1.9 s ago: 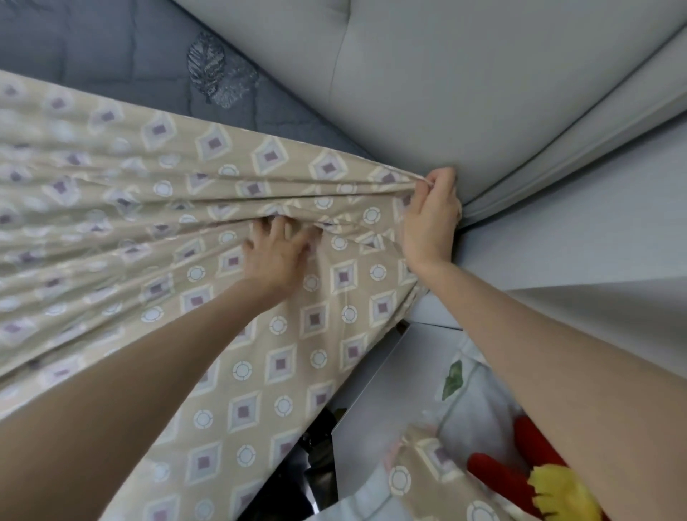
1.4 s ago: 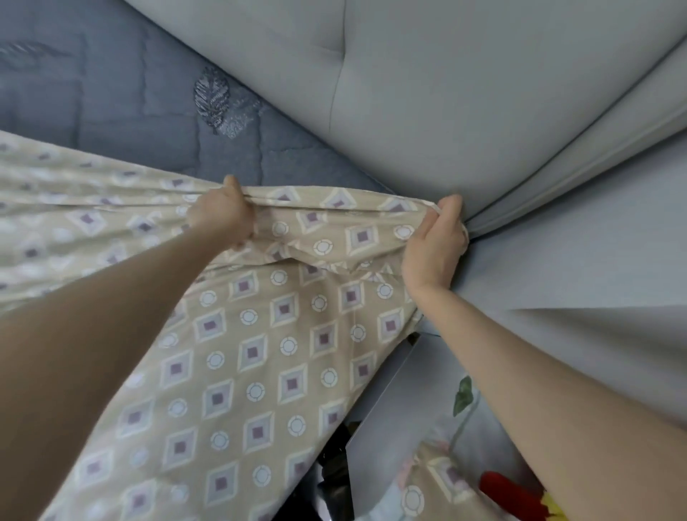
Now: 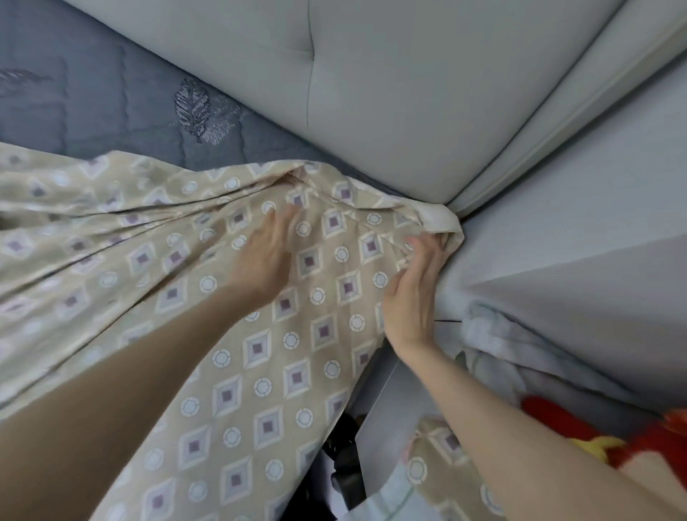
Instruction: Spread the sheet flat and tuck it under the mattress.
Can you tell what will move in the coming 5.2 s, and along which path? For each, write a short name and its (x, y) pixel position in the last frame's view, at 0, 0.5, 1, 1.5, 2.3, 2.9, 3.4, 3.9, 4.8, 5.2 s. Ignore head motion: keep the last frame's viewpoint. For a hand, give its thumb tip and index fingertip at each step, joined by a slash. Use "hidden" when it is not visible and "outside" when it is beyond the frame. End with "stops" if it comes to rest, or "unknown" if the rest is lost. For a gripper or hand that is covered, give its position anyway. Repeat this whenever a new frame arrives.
beige diamond-patterned bed sheet: (182, 274) (198, 276) (280, 308) (263, 305) (262, 301) (265, 294) (268, 294) (274, 292) (93, 315) (27, 350)
left hand: (279, 249)/(295, 197) (328, 244)/(333, 215) (349, 203)/(345, 181) (317, 215)/(313, 168) (308, 227)/(311, 169) (308, 227)/(310, 170) (309, 225)/(310, 168) (307, 227)/(309, 169) (207, 279)/(208, 245) (154, 315)/(161, 282)
right hand: (406, 281)/(405, 238) (384, 250)/(407, 226) (398, 215)/(412, 220) (385, 256)/(378, 217) (363, 216)/(380, 197) (358, 243)/(372, 177) (375, 219)/(375, 176) (409, 229)/(420, 220) (245, 173)/(237, 160) (113, 241)/(113, 169)

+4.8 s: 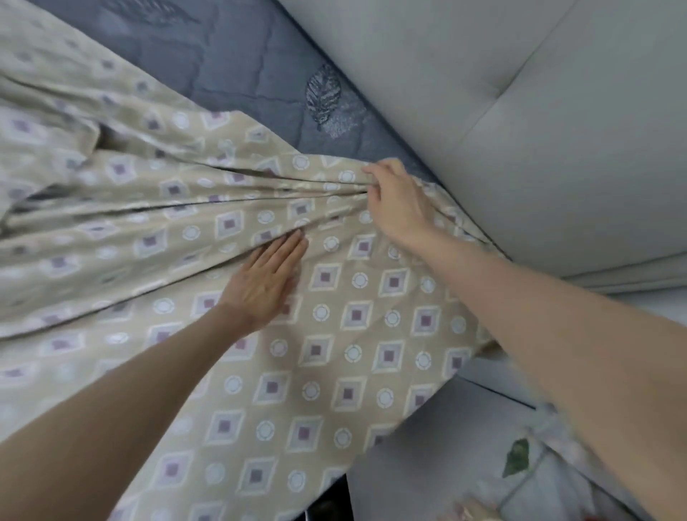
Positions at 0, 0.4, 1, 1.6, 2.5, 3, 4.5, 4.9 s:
beige diamond-patterned bed sheet: (182, 269) (101, 276) (67, 255) (196, 260) (259, 267) (297, 254) hidden (312, 253)
left hand: (297, 272)/(303, 236) (228, 286)/(241, 254) (197, 275)/(216, 248) (214, 201)/(227, 174) (342, 200)/(352, 169) (359, 162)/(354, 160) unknown
right hand: (372, 182)/(365, 166) (214, 199)/(237, 130) (225, 112)/(230, 111) (275, 83)/(283, 76) (401, 164)/(404, 156) (414, 192)/(404, 188) unknown

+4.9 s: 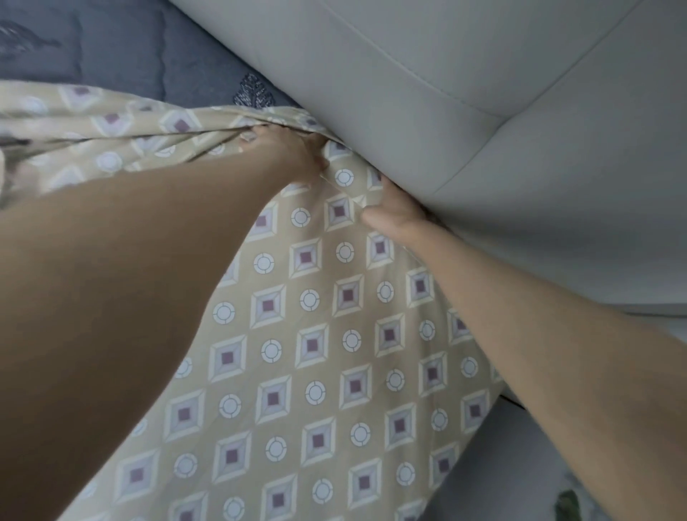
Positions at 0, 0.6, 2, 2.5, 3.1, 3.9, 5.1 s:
beige diamond-patterned bed sheet: (284, 312) (307, 316) outside stops
left hand: (327, 165)/(318, 144) (347, 191)/(375, 150) outside/(366, 361) unknown
right hand: (363, 209)/(383, 165) (425, 238)/(444, 222) (638, 461)/(601, 366) unknown

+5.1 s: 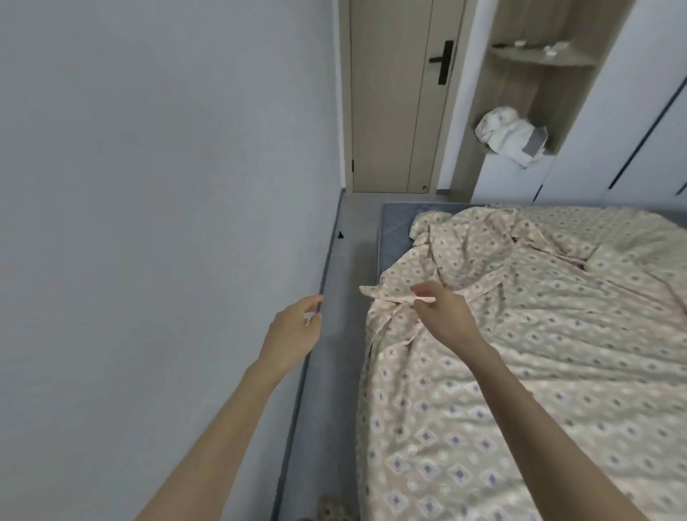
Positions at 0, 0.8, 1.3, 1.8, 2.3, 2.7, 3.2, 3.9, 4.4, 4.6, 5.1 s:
beige diamond-patterned bed sheet: (558, 338) (558, 338) (558, 338) (558, 338) (558, 338) (558, 338) (505, 218) (489, 136) (455, 91) (450, 86) (449, 79)
left hand: (317, 311)/(322, 293) (401, 187)/(407, 185) (416, 183)/(422, 188) (413, 177)/(418, 181) (417, 179)/(421, 185) (423, 184)/(426, 190) (432, 190)/(435, 195) (431, 155)/(446, 160) (412, 138)/(430, 132) (407, 132)/(423, 127) (399, 127)/(408, 127)
right hand: (418, 301)/(411, 288) (454, 209)/(455, 207) (457, 215)/(459, 218) (429, 210)/(427, 210) (416, 209)/(415, 213) (414, 219)/(413, 228) (429, 212)/(423, 222) (407, 155)/(414, 155) (384, 111)/(388, 113) (379, 111)/(380, 106) (378, 100)/(381, 103)

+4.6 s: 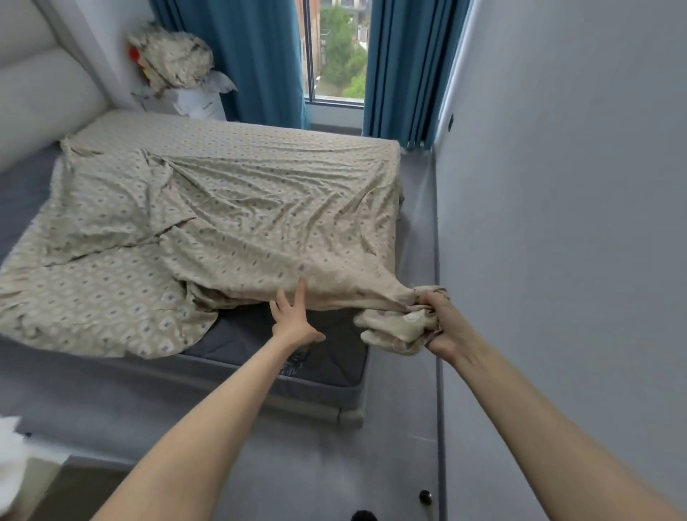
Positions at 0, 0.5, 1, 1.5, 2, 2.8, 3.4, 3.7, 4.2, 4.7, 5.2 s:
beige diamond-patterned bed sheet: (231, 215) (205, 239) (228, 250) (261, 262) (271, 257) (305, 308) (302, 358) (303, 357) (290, 314) (287, 304) (281, 297)
left hand: (322, 336)/(300, 276) (337, 367)/(328, 304) (316, 353)/(331, 352) (331, 409)/(324, 412) (306, 423)/(316, 424) (305, 459)/(310, 462) (291, 461)/(297, 460) (299, 486)/(308, 461) (302, 372)/(290, 381) (289, 368)/(282, 372) (266, 365)/(260, 363)
right hand: (412, 300)/(410, 296) (415, 363)/(401, 368) (450, 410)/(435, 411) (453, 439)/(444, 434) (429, 422)/(415, 424) (406, 475)/(406, 482) (369, 485)/(366, 493) (368, 481)/(379, 477) (366, 405)/(377, 384) (363, 397)/(363, 398) (352, 390)/(353, 393)

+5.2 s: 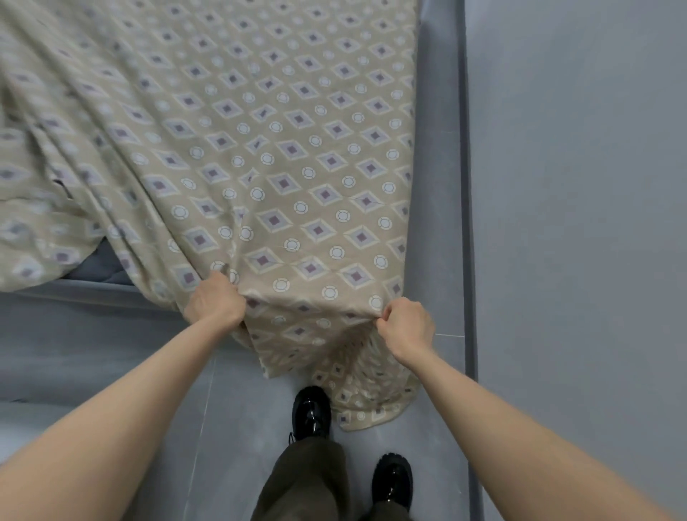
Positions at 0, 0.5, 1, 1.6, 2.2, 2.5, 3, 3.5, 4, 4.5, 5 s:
beige diamond-patterned bed sheet: (231, 156) (239, 183) (244, 204) (245, 209) (243, 218) (227, 211) (220, 194) (211, 110) (211, 110) (211, 110) (307, 32)
left hand: (225, 287)/(215, 283) (241, 298)/(231, 300) (283, 340)/(251, 335) (274, 322)/(265, 328) (288, 319)/(281, 334) (254, 319)/(261, 324) (249, 318)/(264, 325) (257, 228)/(278, 228) (316, 61)/(327, 64) (384, 41)/(373, 25) (396, 53)/(392, 29)
right hand: (383, 314)/(385, 317) (391, 321)/(389, 320) (349, 344)/(386, 335) (382, 367)/(384, 352) (375, 362)/(363, 369) (330, 332)/(315, 327) (330, 335)/(326, 336) (395, 264)/(378, 266) (449, 102)/(434, 115) (425, 85)/(419, 108) (391, 100)/(384, 122)

